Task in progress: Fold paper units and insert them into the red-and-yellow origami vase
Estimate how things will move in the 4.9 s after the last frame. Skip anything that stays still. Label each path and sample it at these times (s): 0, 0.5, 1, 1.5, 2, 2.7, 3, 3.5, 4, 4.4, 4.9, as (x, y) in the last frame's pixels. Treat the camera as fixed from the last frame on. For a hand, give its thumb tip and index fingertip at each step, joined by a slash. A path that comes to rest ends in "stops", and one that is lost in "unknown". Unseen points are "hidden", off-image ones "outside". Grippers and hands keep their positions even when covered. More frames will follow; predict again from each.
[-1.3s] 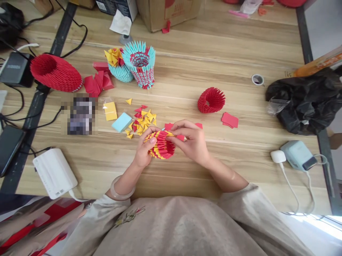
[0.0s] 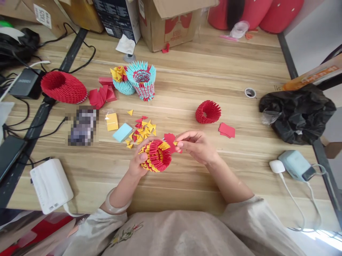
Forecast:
red-and-yellow origami vase: (156, 156) (152, 160) (151, 161) (151, 162) (151, 161) (159, 161) (157, 159) (156, 161) (126, 138) (139, 144) (151, 156)
yellow folded paper unit: (175, 144) (169, 152) (168, 152) (168, 153) (167, 152) (170, 150) (167, 149) (165, 149) hidden hidden hidden
left hand: (145, 155)/(159, 140) (145, 166)/(160, 144) (145, 165)/(160, 145) (146, 167)/(160, 146) (150, 164)/(159, 145) (164, 171)/(164, 148) (159, 170)/(161, 145) (160, 170)/(160, 146) (112, 142)/(123, 128) (127, 150)/(138, 131) (140, 163)/(154, 138)
right hand: (177, 145)/(178, 141) (172, 155)/(173, 149) (171, 155)/(172, 149) (170, 155)/(172, 151) (169, 154)/(171, 149) (168, 154)/(175, 156) (165, 154)/(174, 151) (168, 150)/(168, 148) (164, 148)/(159, 150) (164, 156)/(163, 157) (174, 158)/(176, 151)

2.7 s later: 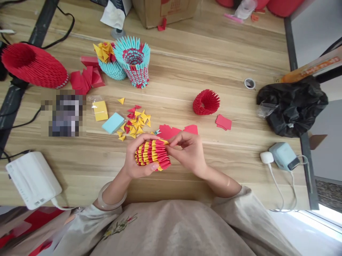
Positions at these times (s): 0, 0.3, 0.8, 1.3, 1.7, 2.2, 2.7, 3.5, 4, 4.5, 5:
red-and-yellow origami vase: (153, 154) (151, 152) (150, 154) (115, 130) (131, 136) (144, 150) (144, 149) (145, 149) (145, 150) (145, 151) (145, 155)
left hand: (159, 165)/(159, 140) (153, 164)/(156, 138) (155, 164)/(154, 139) (97, 134)/(112, 118) (116, 143)/(129, 122) (131, 158)/(148, 129) (130, 156)/(145, 130) (133, 155)/(147, 130) (134, 157)/(148, 129) (137, 160)/(149, 133) (140, 174)/(149, 137)
right hand: (163, 146)/(170, 149) (160, 147)/(170, 144) (163, 143)/(163, 141) (159, 141)/(154, 142) (159, 149)/(158, 150) (169, 152)/(172, 144) (171, 148)/(175, 141) (172, 144)/(175, 140) (174, 143)/(173, 135) (173, 148)/(179, 146) (169, 151)/(171, 144)

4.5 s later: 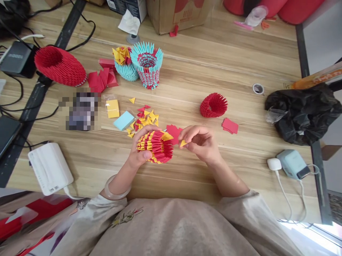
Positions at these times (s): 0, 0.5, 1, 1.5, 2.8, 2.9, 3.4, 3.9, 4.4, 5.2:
red-and-yellow origami vase: (156, 146) (156, 150) (155, 152) (155, 153) (159, 150) (161, 150) (163, 149) (163, 150) (139, 127) (154, 144)
yellow folded paper unit: (183, 143) (176, 143) (174, 143) (173, 144) (173, 140) (173, 140) (172, 138) (171, 138) hidden hidden
yellow folded paper unit: (161, 146) (161, 146) (161, 146) (161, 146) (161, 146) (161, 146) (161, 146) (161, 146) (161, 146) (171, 138)
left hand: (149, 153)/(159, 130) (151, 167)/(159, 134) (153, 168)/(161, 135) (154, 171)/(162, 136) (164, 166)/(167, 136) (165, 168)/(168, 136) (166, 163)/(166, 135) (163, 164)/(165, 136) (128, 129)/(138, 116) (140, 148)/(156, 128)
right hand: (182, 145)/(188, 144) (178, 148)/(180, 142) (177, 147)/(178, 141) (176, 148)/(178, 141) (171, 147)/(181, 144) (171, 146)/(182, 145) (172, 141)/(179, 145) (172, 142)/(171, 143) (163, 146)/(159, 147) (175, 139)/(174, 140)

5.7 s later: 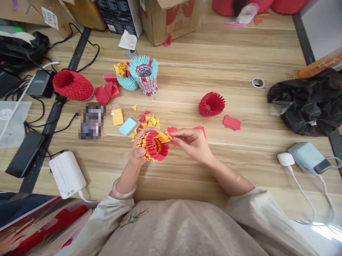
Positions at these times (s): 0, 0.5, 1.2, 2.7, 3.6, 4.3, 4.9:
red-and-yellow origami vase: (153, 145) (154, 143) (154, 149) (160, 148) (125, 125) (147, 136) (153, 145)
yellow folded paper unit: hidden hidden hidden hidden hidden (170, 131) (172, 142)
left hand: (144, 151)/(156, 131) (146, 155)/(152, 127) (148, 162)/(156, 135) (167, 163)/(163, 136) (104, 123)/(124, 114) (136, 132)/(143, 125) (146, 147)/(154, 131)
right hand: (171, 141)/(168, 136) (174, 143)/(175, 138) (174, 147)/(174, 142) (171, 143)/(180, 144) (163, 122)/(157, 120) (170, 137)/(172, 130) (175, 144)/(175, 139)

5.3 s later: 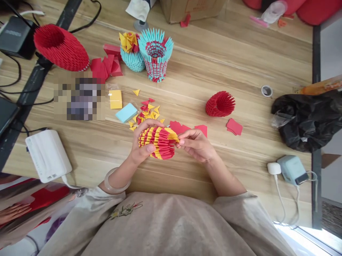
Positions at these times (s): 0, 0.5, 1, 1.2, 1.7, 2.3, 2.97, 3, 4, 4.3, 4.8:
red-and-yellow origami vase: (158, 142) (157, 143) (157, 143) (158, 143) (158, 143) (158, 143) (159, 142) (159, 142) (166, 144) (166, 143) (174, 155)
left hand: (152, 146)/(161, 127) (154, 150)/(162, 127) (154, 148)/(163, 127) (158, 149)/(164, 127) (157, 149)/(164, 128) (156, 150)/(165, 128) (158, 151)/(162, 128) (157, 150)/(162, 127) (163, 155)/(164, 129) (164, 152)/(164, 129) (171, 178)/(168, 142)
right hand: (179, 143)/(180, 138) (178, 143)/(179, 138) (178, 143)/(179, 138) (177, 142)/(179, 137) (176, 144)/(179, 138) (176, 144)/(180, 140) (175, 144)/(181, 140) (175, 144)/(180, 140) (176, 140)/(179, 136) (179, 141)/(178, 136) (190, 150)/(183, 148)

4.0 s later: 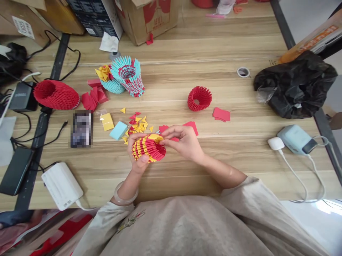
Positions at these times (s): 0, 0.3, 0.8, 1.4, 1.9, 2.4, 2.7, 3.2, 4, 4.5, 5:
red-and-yellow origami vase: (149, 149) (148, 147) (153, 156) (147, 146) (150, 145) (151, 146) (152, 145) (149, 145) (149, 145) (143, 139) (134, 132)
left hand: (147, 158)/(145, 137) (147, 156)/(145, 136) (156, 177)/(145, 147) (148, 150)/(145, 137) (141, 143)/(148, 135) (141, 143)/(149, 137) (143, 142)/(150, 137) (138, 141)/(147, 137) (139, 142)/(145, 136) (129, 140)/(141, 128) (117, 132)/(133, 125)
right hand: (158, 143)/(162, 138) (160, 143)/(160, 139) (167, 148)/(158, 148) (164, 145)/(156, 141) (157, 145)/(163, 141) (157, 145)/(162, 141) (158, 144)/(164, 141) (156, 153)/(162, 144) (153, 151)/(161, 143) (150, 130)/(143, 124) (148, 128)/(146, 125)

